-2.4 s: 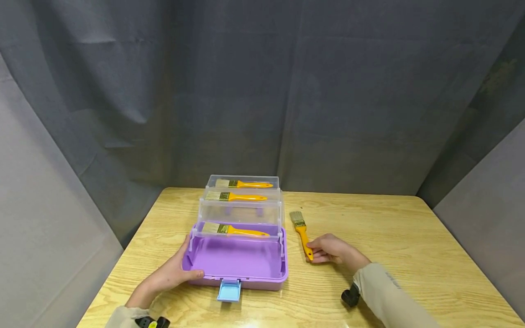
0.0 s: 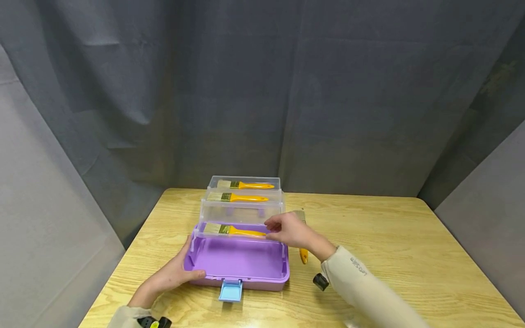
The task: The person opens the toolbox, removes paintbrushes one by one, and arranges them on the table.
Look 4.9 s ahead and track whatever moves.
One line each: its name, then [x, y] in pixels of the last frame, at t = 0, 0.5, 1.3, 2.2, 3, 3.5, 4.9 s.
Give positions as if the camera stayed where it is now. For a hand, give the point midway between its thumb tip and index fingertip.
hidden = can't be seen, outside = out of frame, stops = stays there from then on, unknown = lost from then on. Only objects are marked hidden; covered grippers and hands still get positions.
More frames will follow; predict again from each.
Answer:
yellow-handled paintbrush: [237, 231] [237, 231] [232, 228] [248, 219] [301, 212] [330, 213] [335, 234]
right hand: [272, 230] [265, 234] [259, 225] [270, 216] [323, 210] [351, 213] [349, 239]

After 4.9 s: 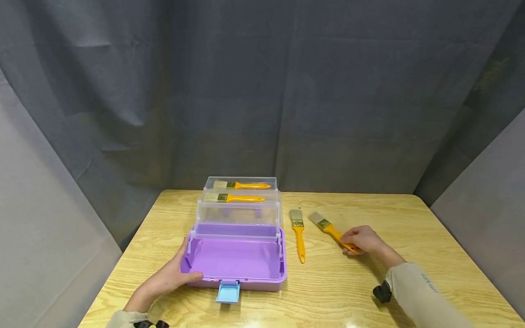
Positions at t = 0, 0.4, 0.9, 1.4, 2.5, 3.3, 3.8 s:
yellow-handled paintbrush: [332, 232] [324, 234] [319, 235] stops
right hand: [346, 237] [335, 240] [328, 242] [328, 243] [332, 245] [308, 220] unknown

